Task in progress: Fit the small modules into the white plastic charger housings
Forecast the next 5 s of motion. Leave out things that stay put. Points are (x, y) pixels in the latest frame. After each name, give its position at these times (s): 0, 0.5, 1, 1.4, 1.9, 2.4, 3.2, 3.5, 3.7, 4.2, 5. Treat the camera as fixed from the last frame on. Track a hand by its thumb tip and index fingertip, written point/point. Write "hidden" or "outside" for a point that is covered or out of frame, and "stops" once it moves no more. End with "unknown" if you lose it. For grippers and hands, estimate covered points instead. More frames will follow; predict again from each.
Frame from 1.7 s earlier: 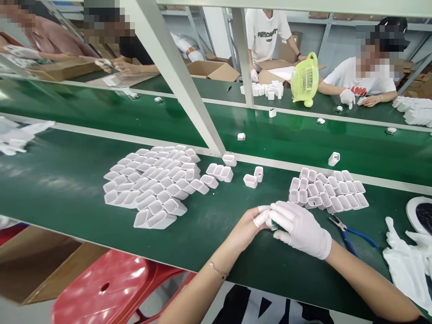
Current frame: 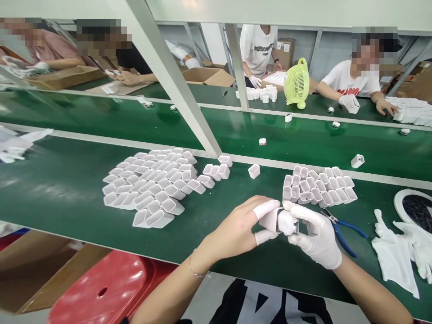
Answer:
white plastic charger housing: (270, 219) (275, 221) (272, 220) (274, 221) (272, 220) (281, 228) (287, 222) (280, 200) (270, 181) (266, 161) (275, 149)
small charger module: (287, 222) (288, 226) (286, 225) (287, 225) (286, 223) (288, 230) (291, 221) (279, 201) hidden hidden hidden
small charger module: (263, 141) (263, 141) (263, 141) (263, 141) (263, 141) (263, 141) (263, 141) (263, 141) (269, 149) (289, 170) (332, 219)
left hand: (276, 230)/(285, 206) (277, 229)/(289, 208) (277, 229)/(286, 208) (279, 232)/(288, 208) (280, 231)/(287, 206) (286, 241)/(290, 214) (290, 235)/(300, 211) (285, 215)/(284, 189) (261, 172)/(274, 168) (258, 147)/(267, 151) (252, 175)/(258, 162)
right hand: (289, 239)/(290, 209) (288, 241)/(278, 233) (288, 235)/(282, 233) (289, 231)/(288, 239) (288, 233)/(281, 229) (298, 240)/(289, 189) (280, 231)/(279, 207) (298, 172)/(295, 168) (313, 145)/(316, 140) unknown

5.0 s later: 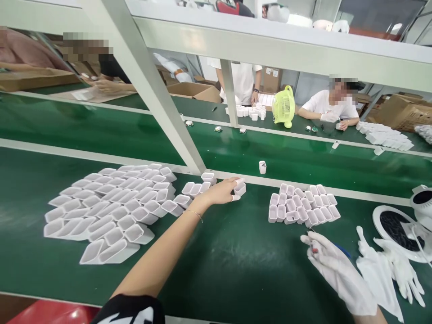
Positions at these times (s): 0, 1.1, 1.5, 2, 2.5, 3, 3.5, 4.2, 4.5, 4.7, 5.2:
white plastic charger housing: (240, 188) (273, 231) (271, 229) (283, 224) (274, 214) (272, 213) (272, 216) (272, 216) (272, 216) (273, 218) (280, 220)
small charger module: (315, 249) hidden hidden hidden hidden hidden hidden hidden hidden hidden (288, 222)
left hand: (238, 195)/(245, 180) (265, 222)/(281, 217) (264, 220)/(281, 217) (273, 207)/(285, 207) (270, 188)/(279, 201) (266, 186)/(276, 200) (265, 190)/(276, 202) (264, 192)/(276, 204) (263, 190)/(275, 203) (265, 191)/(276, 203) (280, 197)/(288, 214)
right hand: (318, 251)/(310, 233) (309, 274)/(319, 223) (298, 259)/(294, 237) (302, 247)/(295, 188) (278, 236)/(281, 202) (298, 246)/(306, 213) (287, 244)/(299, 217) (290, 242)/(299, 216) (290, 244)/(291, 215) (282, 244)/(288, 215) (275, 224)/(277, 185)

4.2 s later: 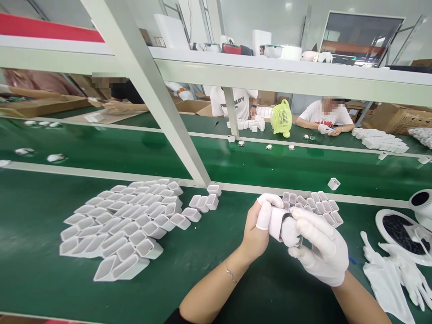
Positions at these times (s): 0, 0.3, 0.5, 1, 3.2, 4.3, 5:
white plastic charger housing: (277, 222) (278, 222) (279, 224) (285, 226) hidden hidden (353, 183)
left hand: (269, 201)/(280, 211) (269, 199)/(280, 210) (270, 200)/(280, 210) (284, 205)/(292, 220) (219, 228)/(226, 203) (314, 222)/(323, 226) (304, 214)/(297, 228)
right hand: (295, 244)/(300, 219) (294, 246)/(294, 219) (288, 247)/(291, 220) (281, 230)/(280, 194) (297, 170)/(299, 164) (317, 193)/(330, 166) (304, 198)/(314, 175)

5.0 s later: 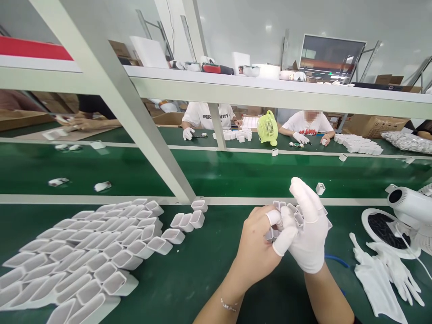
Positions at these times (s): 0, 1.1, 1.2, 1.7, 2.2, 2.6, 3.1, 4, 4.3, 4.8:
left hand: (289, 223)/(283, 239) (270, 205)/(260, 223) (270, 204)/(262, 223) (270, 211)/(270, 226) (267, 212)/(269, 228) (263, 205)/(265, 217) (240, 198)/(244, 187) (264, 199)/(265, 209) (272, 206)/(273, 213) (274, 220)/(273, 230)
right hand: (288, 207)/(293, 184) (267, 202)/(270, 217) (269, 201)/(271, 217) (272, 204)/(270, 218) (268, 204)/(266, 218) (269, 197)/(273, 214) (270, 193)/(268, 207) (269, 194)/(271, 210) (272, 198)/(278, 213) (272, 210)/(276, 221)

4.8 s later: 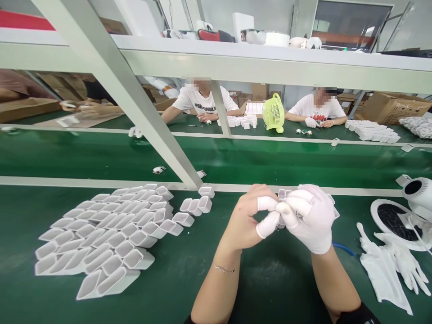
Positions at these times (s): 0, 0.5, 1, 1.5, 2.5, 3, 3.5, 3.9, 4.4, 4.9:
white plastic charger housing: (274, 206) (274, 206) (274, 206) (274, 206) (274, 206) (274, 206) (274, 206) (274, 206) (274, 206) (265, 199)
small charger module: (201, 174) (201, 174) (201, 174) (201, 174) (201, 174) (255, 175) (286, 186) (283, 193) (302, 181) (274, 196)
left hand: (282, 209)/(281, 219) (271, 190)/(270, 202) (281, 195)/(285, 190) (276, 190)/(276, 197) (228, 165)/(231, 159) (260, 170)/(257, 167) (276, 172)/(279, 185) (270, 178)/(279, 194) (272, 218)/(275, 202) (264, 207)/(265, 192)
right hand: (280, 198)/(284, 210) (275, 195)/(276, 211) (278, 187)/(276, 206) (277, 187)/(277, 204) (317, 177)/(312, 179) (318, 179)/(310, 170) (278, 189)/(274, 172) (274, 189)/(269, 180) (300, 172)/(296, 166) (278, 196)/(272, 188)

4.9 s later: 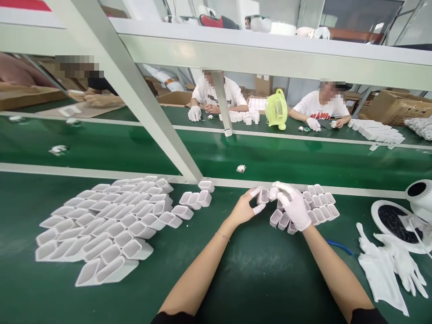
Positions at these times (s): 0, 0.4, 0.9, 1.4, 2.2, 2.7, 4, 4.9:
white plastic charger housing: (264, 195) (259, 198) (259, 200) (264, 204) (237, 183) (248, 196) (241, 196) (239, 198)
small charger module: (273, 193) (266, 197) (263, 201) (266, 203) (239, 182) (246, 194) (248, 196) (247, 199)
small charger module: (241, 168) (241, 168) (241, 168) (241, 168) (264, 172) (249, 217) hidden hidden
left hand: (263, 203)/(265, 189) (263, 205)/(265, 189) (263, 206)/(265, 191) (268, 207)/(268, 193) (248, 190)/(243, 177) (259, 201)/(259, 184) (257, 203)/(258, 187) (256, 204)/(255, 188)
right hand: (277, 193)/(272, 184) (271, 199)/(266, 190) (266, 205)/(263, 190) (266, 203)/(265, 187) (261, 176)/(261, 173) (259, 199)/(256, 185) (265, 202)/(260, 190) (265, 204)/(257, 192)

